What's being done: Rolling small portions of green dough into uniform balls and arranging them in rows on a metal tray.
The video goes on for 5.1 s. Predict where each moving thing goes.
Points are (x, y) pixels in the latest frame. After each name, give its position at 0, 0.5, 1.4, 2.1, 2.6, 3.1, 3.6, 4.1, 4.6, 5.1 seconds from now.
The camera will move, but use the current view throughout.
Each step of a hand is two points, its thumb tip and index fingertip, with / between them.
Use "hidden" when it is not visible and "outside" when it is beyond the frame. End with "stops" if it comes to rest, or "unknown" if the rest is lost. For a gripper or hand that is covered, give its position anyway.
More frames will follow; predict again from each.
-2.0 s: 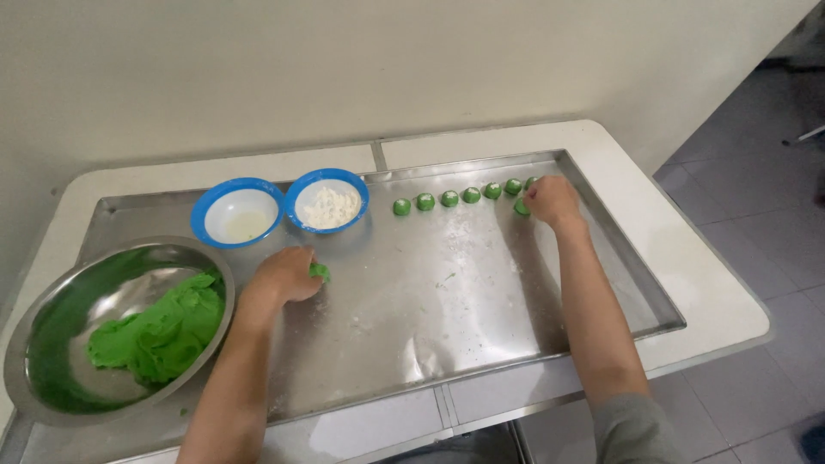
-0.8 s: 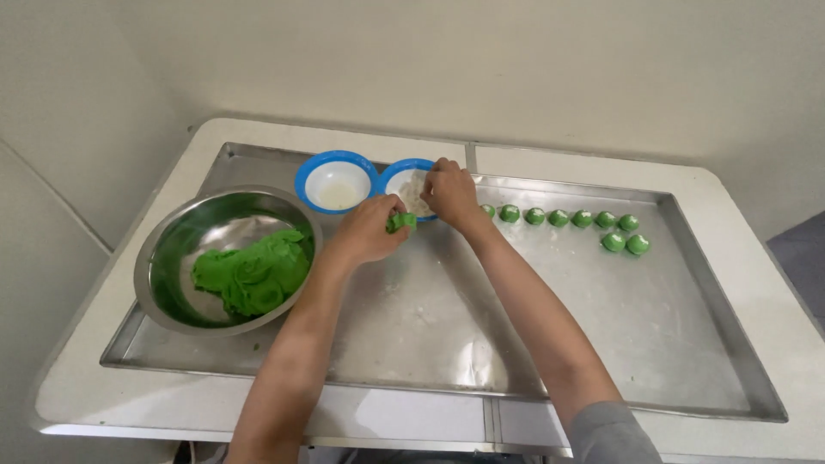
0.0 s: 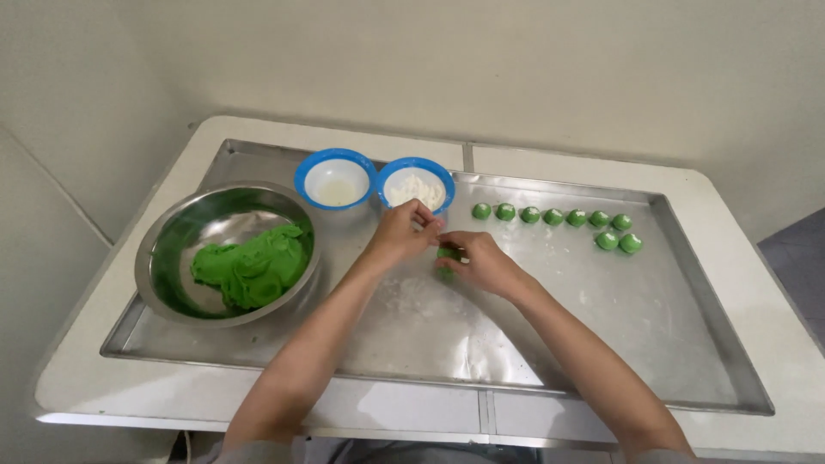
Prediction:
green dough ball: (449, 256) (453, 264) hidden hidden hidden hidden hidden hidden hidden (468, 297)
left hand: (438, 225)/(432, 218) (409, 256)/(400, 244) (407, 275)/(405, 244) (408, 274)/(406, 240) (404, 276)/(404, 241) (393, 270)/(402, 244) (384, 262)/(402, 242) stops
right hand: (437, 262)/(434, 243) (463, 275)/(459, 259) (424, 244)/(443, 224) (438, 305)/(434, 273) (422, 242)/(438, 223) (435, 314)/(437, 282) (407, 263)/(417, 239) (473, 282)/(460, 256) (417, 282)/(417, 256) (470, 305)/(475, 279)

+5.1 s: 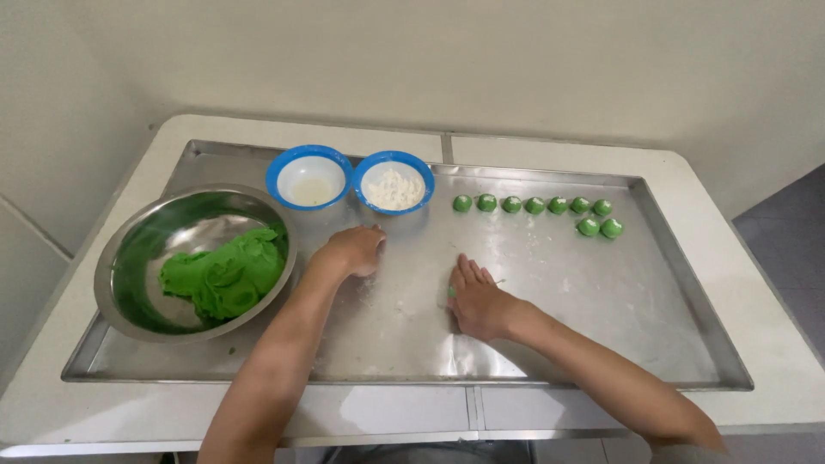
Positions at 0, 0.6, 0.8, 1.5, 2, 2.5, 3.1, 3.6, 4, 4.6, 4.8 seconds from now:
green dough ball: (451, 293) (444, 283) (442, 280) (425, 293) (427, 261) (447, 254) (449, 254) (452, 256) (450, 264) (474, 253) (466, 250)
left hand: (363, 260)/(382, 239) (368, 257)/(382, 238) (364, 257)/(382, 239) (362, 254)/(380, 234) (398, 227)/(404, 224) (448, 264)/(455, 253) (449, 247)/(458, 259) (438, 243)/(444, 259) (430, 247)/(441, 247) (408, 231)/(434, 241) (408, 230)/(433, 240)
right hand: (454, 300)/(458, 273) (414, 250)/(418, 230) (432, 262)/(435, 242) (419, 242)/(398, 236) (428, 281)/(422, 251) (412, 282)/(427, 199) (416, 289)/(428, 209) (414, 272)/(422, 228) (419, 265)/(419, 241) (435, 249)/(455, 252) (437, 250)/(437, 238)

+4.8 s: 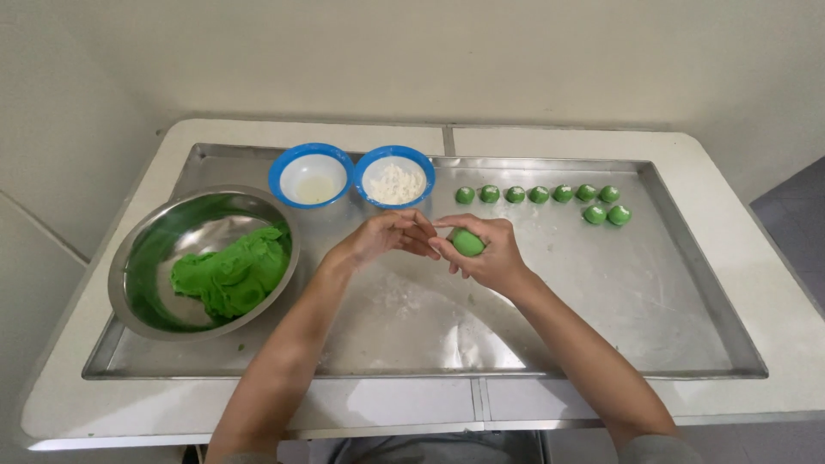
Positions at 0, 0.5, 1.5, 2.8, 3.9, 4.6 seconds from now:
green dough ball: (467, 241) (465, 244) (448, 249) (433, 225) (413, 224) (422, 258)
green dough scrap: hidden hidden hidden (453, 225) (471, 201) (441, 224)
left hand: (410, 223)/(436, 232) (408, 221)/(432, 233) (421, 221)/(435, 220) (435, 236)/(440, 217) (423, 235)/(416, 217) (432, 239)/(441, 216)
right hand: (438, 242)/(438, 230) (430, 245)/(459, 250) (444, 249)/(454, 256) (443, 233)/(436, 218) (467, 211)/(475, 179) (448, 224)/(439, 217)

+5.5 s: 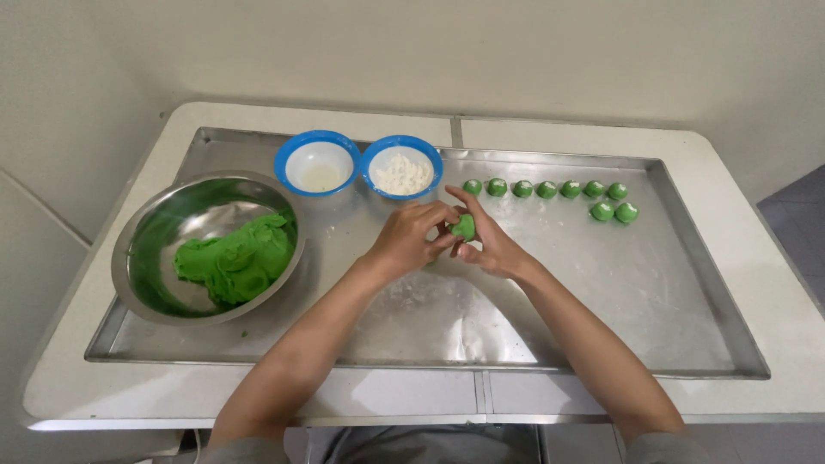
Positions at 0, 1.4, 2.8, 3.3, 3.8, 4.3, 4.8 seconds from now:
green dough scrap: (464, 227) (443, 196) (429, 192) (422, 180) (434, 196) (441, 200) (436, 204)
left hand: (458, 235)/(460, 223) (445, 203)/(443, 187) (425, 192)/(432, 181) (417, 182)/(423, 169) (433, 197)/(441, 186) (440, 204)/(448, 191) (446, 209)/(450, 195)
right hand: (453, 250)/(446, 188) (442, 241)/(449, 179) (457, 225)/(434, 200) (454, 231)/(436, 198) (465, 246)/(443, 200) (472, 235)/(455, 200) (464, 237)/(446, 205)

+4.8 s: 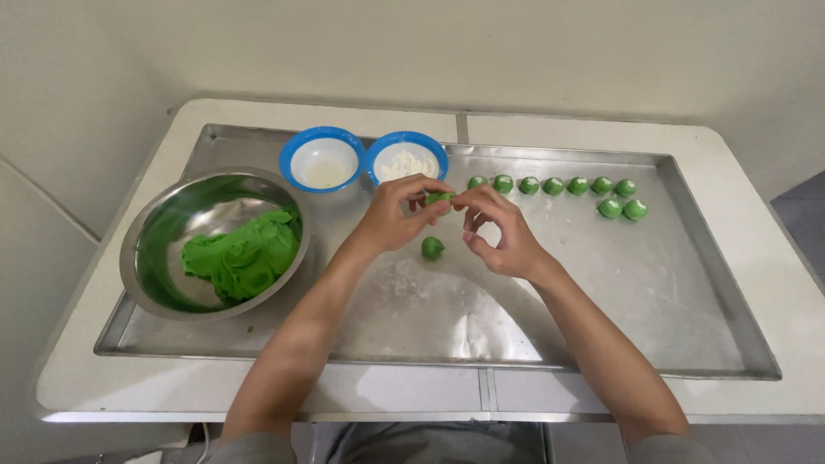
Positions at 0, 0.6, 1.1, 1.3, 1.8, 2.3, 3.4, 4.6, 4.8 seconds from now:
green dough scrap: (440, 200) (437, 197) (417, 217) (416, 212) (436, 211) (439, 213) (395, 224) (409, 244) (414, 245)
left hand: (450, 205)/(454, 191) (444, 208)/(433, 180) (427, 226)/(430, 212) (418, 218)/(427, 205) (439, 217)/(438, 204) (436, 223)/(442, 213) (402, 231)/(402, 226) (407, 252)/(411, 244) (407, 245)/(410, 239)
right hand: (468, 233)/(450, 202) (474, 206)/(473, 219) (431, 261)/(428, 237) (434, 261)/(432, 240) (440, 225)/(440, 203) (462, 209)/(462, 204) (441, 243)/(433, 234) (446, 236)/(446, 228) (440, 237)/(440, 228)

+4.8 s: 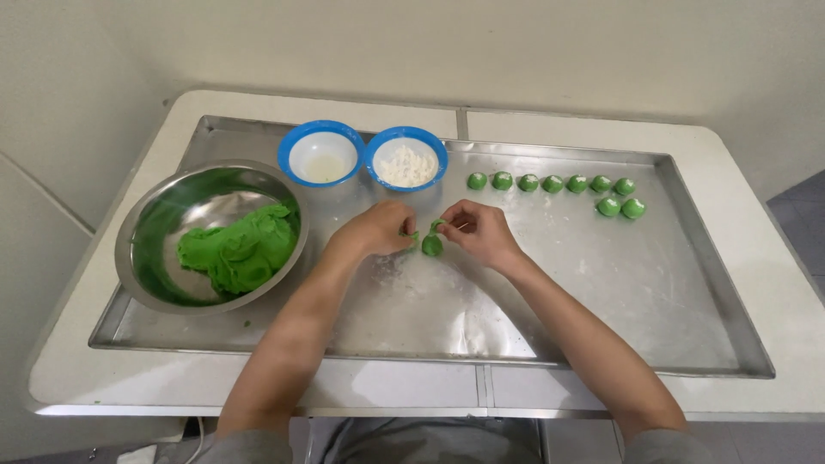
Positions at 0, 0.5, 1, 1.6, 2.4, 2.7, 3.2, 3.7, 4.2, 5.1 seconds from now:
green dough ball: (432, 245) (432, 245) (432, 245) (432, 245) (432, 245) (432, 245) (534, 287) (497, 212) (481, 197) (481, 189)
green dough scrap: (415, 240) (429, 225) (433, 215) (414, 192) (399, 184) hidden hidden hidden hidden hidden
left hand: (408, 240)/(411, 233) (429, 219)/(431, 215) (445, 231)/(441, 214) (421, 193)/(423, 186) (411, 190)/(406, 161) (376, 182)/(373, 179) (434, 191)/(422, 196) (478, 217)/(490, 197) (468, 209)/(477, 178) (463, 202)/(472, 180)
right hand: (441, 231)/(441, 223) (439, 221)/(440, 215) (445, 222)/(442, 213) (455, 226)/(450, 223) (461, 232)/(455, 226) (506, 259)/(499, 249) (528, 301)/(538, 272) (494, 214)/(489, 200) (473, 192)/(463, 188) (478, 192)/(472, 182)

